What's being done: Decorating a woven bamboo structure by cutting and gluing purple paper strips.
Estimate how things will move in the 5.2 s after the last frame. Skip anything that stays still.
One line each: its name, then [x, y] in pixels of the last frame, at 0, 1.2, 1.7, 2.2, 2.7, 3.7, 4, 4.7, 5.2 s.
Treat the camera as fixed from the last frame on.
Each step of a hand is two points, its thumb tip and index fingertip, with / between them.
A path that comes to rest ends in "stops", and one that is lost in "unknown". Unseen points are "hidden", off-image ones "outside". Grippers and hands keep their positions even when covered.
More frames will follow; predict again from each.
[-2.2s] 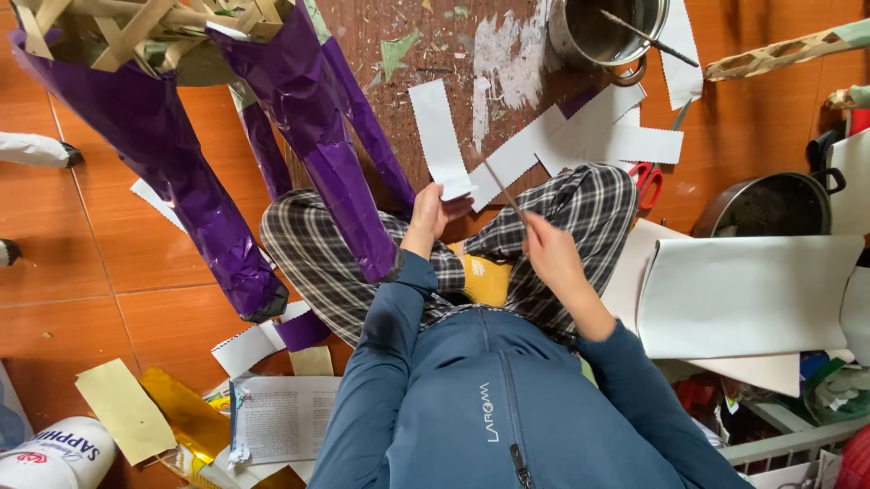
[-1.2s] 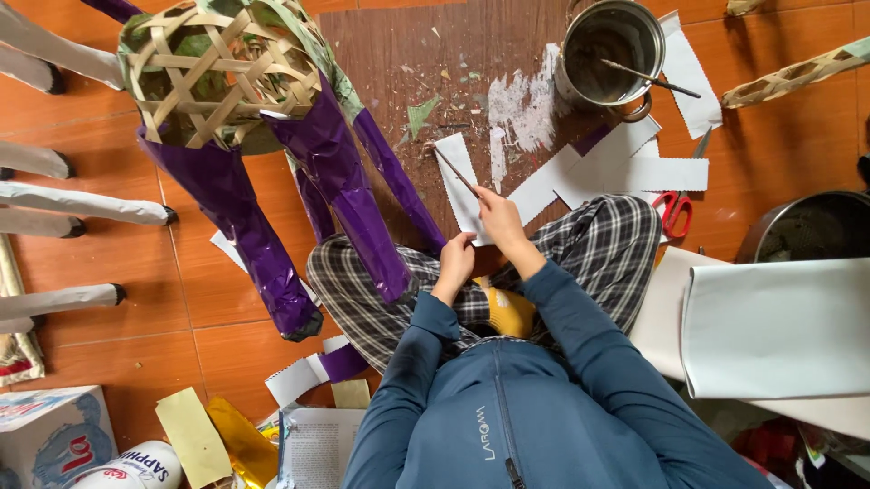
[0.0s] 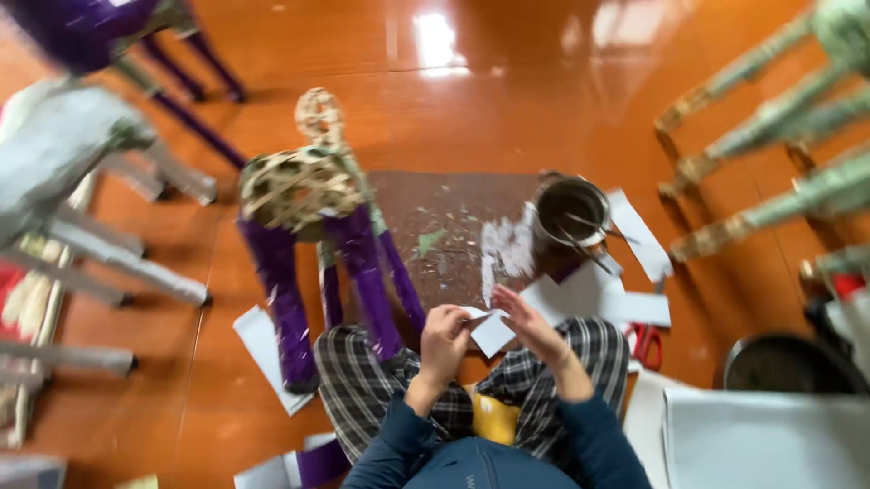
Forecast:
woven bamboo horse frame with purple legs: [302, 197] [302, 197] [302, 197] [310, 196] [320, 190] [317, 189] [307, 178] [317, 178] [317, 178]
wooden glue brush: [582, 247] [582, 247] [582, 247] [582, 247] [582, 247] [582, 247] [582, 247] [582, 247] [572, 221]
purple paper strip with white back: [485, 327] [318, 231] [319, 229] [320, 233] [328, 226] [319, 220] [309, 206] stops
purple paper strip with white back: [538, 302] [538, 302] [538, 302] [538, 302] [538, 302] [538, 302] [538, 302] [525, 280] [528, 281]
left hand: [469, 329]/[471, 321] [239, 248]/[258, 257] [249, 238]/[262, 247] [246, 231]/[260, 234] [255, 246]/[238, 232] [392, 334]/[376, 290] [429, 329]/[433, 321] [494, 319]/[483, 315] [507, 322]/[489, 308]
right hand: [501, 318]/[499, 283] [387, 208]/[387, 213] [377, 210]/[380, 214] [375, 219]/[368, 224] [392, 219]/[393, 192] [401, 221]/[413, 192] [494, 317]/[487, 306] [545, 281]/[543, 275] [586, 255]/[581, 241]

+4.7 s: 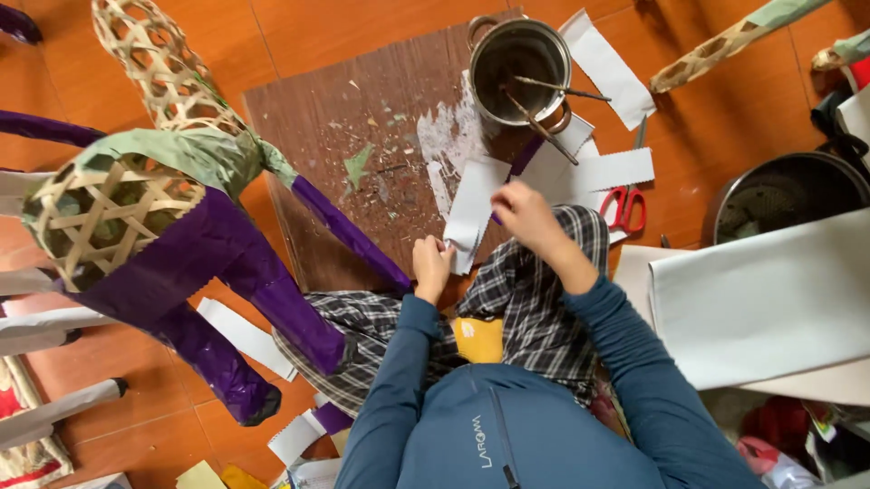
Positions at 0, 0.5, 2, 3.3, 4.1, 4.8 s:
wooden glue brush: [538, 126] [508, 119] [512, 122] [421, 195] [477, 257] [448, 192]
purple paper strip with white back: [473, 206] [476, 208] [467, 223] [422, 217] [419, 213] [431, 224]
left hand: [455, 251]/[441, 251] [468, 253]/[445, 243] [438, 259]/[437, 250] [436, 242]/[439, 236] [429, 245]/[434, 240] [441, 281]/[449, 260]
right hand: [494, 208]/[489, 202] [534, 157]/[525, 141] [520, 169]/[528, 160] [463, 228]/[443, 208] [512, 290]/[500, 274] [479, 228]/[464, 205]

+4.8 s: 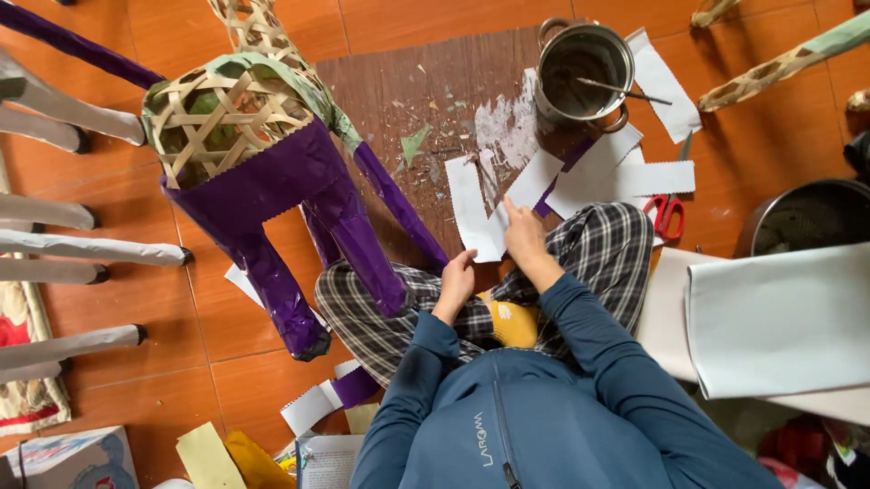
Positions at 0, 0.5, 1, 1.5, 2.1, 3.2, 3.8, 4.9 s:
woven bamboo horse frame with purple legs: [238, 136] [238, 136] [238, 136] [238, 136] [238, 136] [245, 169] [257, 166] [225, 151]
wooden glue brush: [489, 181] [546, 150] [564, 161] [564, 161] [564, 161] [564, 161] [564, 161] [560, 118]
purple paper strip with white back: [252, 183] [252, 183] [252, 183] [252, 183] [252, 183] [289, 223] [292, 218] [242, 209]
purple paper strip with white back: [470, 206] [455, 239] [468, 277] [356, 290] [243, 200] [240, 195] [258, 185] [222, 165]
purple paper strip with white back: [530, 183] [530, 183] [530, 183] [530, 183] [530, 183] [530, 183] [530, 183] [489, 205]
left hand: [468, 268]/[479, 249] [455, 287]/[458, 276] [476, 280]/[472, 281] [295, 338]/[288, 342] [181, 248]/[153, 211] [177, 232]/[185, 201] [176, 220]/[213, 208] [479, 249]/[465, 240]
right hand: [513, 220]/[501, 197] [541, 171]/[543, 160] [481, 284]/[480, 236] [435, 233]/[432, 215] [330, 146]/[331, 167] [314, 169]/[296, 130] [349, 179]/[346, 137] [551, 159]/[551, 134]

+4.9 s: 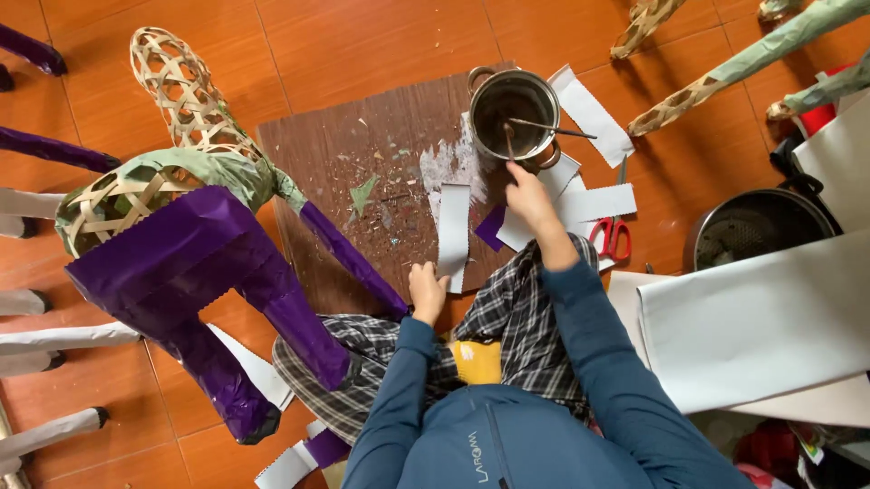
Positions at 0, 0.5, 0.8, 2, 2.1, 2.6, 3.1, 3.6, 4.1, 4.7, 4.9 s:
wooden glue brush: [510, 144] [499, 168] [493, 168] [448, 297] [448, 303] [418, 222] [418, 215] [517, 149] [526, 164] stops
purple paper strip with white back: [454, 234] [440, 243] [426, 252] [416, 235] [416, 234] [416, 240] [418, 241] [412, 259] [379, 314] [167, 219] [177, 215]
left hand: [451, 278]/[435, 270] [436, 284]/[429, 271] [434, 287]/[428, 277] [426, 269]/[430, 267] [425, 269]/[429, 267] [425, 271]/[426, 270] [430, 293]/[439, 280] [425, 289]/[423, 283] [355, 339]/[347, 345] [92, 277]/[57, 232] [119, 270]/[98, 225]
right hand: [507, 184]/[505, 160] [512, 202]/[507, 191] [512, 192]/[497, 188] [486, 323]/[476, 314] [483, 330]/[473, 323] [443, 253]/[432, 234] [448, 247]/[428, 229] [537, 181]/[532, 168] [413, 270]/[409, 257] [249, 153]/[261, 168] [248, 167]/[251, 154]

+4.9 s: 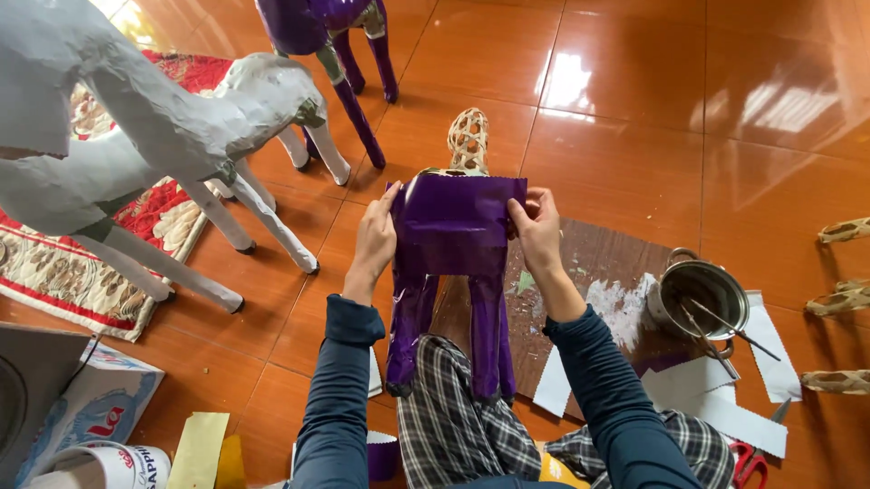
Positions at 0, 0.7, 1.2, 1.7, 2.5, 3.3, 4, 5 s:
woven bamboo horse frame with purple legs: [453, 217] [451, 211] [448, 213] [448, 216] [461, 203] [532, 263] [527, 233] [523, 241]
purple paper strip with white back: [450, 258] [449, 252] [446, 254] [444, 257] [456, 241] hidden hidden hidden
purple paper strip with white back: [451, 235] [449, 229] [447, 230] [444, 233] [456, 216] hidden hidden hidden
purple paper strip with white back: [459, 200] [450, 195] [448, 197] [448, 197] [457, 179] hidden hidden hidden
purple paper strip with white back: [553, 380] [553, 380] [553, 380] [553, 380] [553, 380] [553, 380] [553, 380] [569, 351]
left hand: [388, 210]/[404, 178] [391, 207]/[403, 183] [390, 209]/[407, 215] [385, 212]/[405, 216] [428, 334]/[402, 278] [493, 329]/[491, 281] [501, 334]/[510, 309] [540, 380]/[530, 384]
right hand: [510, 200]/[516, 194] [501, 201]/[497, 178] [502, 199]/[511, 171] [485, 204]/[499, 175] [487, 339]/[499, 294] [514, 334]/[534, 290] [532, 326]/[544, 306] [616, 355]/[616, 354]

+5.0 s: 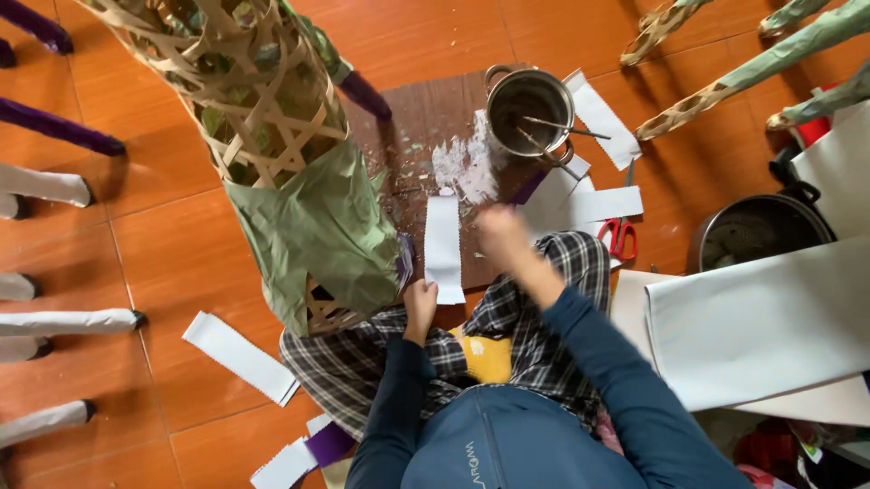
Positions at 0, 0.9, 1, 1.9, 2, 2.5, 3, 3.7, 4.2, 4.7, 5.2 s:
wooden glue brush: [548, 153] [525, 176] [526, 176] [462, 303] [460, 304] [444, 227] [473, 202] [522, 160] [549, 173] stops
purple paper strip with white back: [443, 249] [439, 243] [438, 242] [438, 229] [437, 228] [438, 240] [440, 242] [446, 250] [453, 278] [445, 314] [391, 349]
left hand: [438, 284]/[432, 291] [446, 277]/[437, 269] [446, 277]/[439, 268] [429, 262]/[431, 258] [428, 262]/[432, 264] [437, 267]/[432, 272] [443, 273]/[437, 274] [447, 284]/[441, 282] [460, 315]/[452, 313] [434, 339]/[437, 333] [345, 384]/[337, 382]
right hand: [482, 225]/[482, 225] [534, 176]/[519, 175] [540, 180]/[526, 175] [500, 331]/[492, 321] [499, 331]/[491, 324] [475, 265]/[462, 244] [488, 233]/[480, 210] [526, 196]/[525, 172] [484, 287]/[468, 285] [457, 327]/[436, 294] [450, 319]/[448, 314]

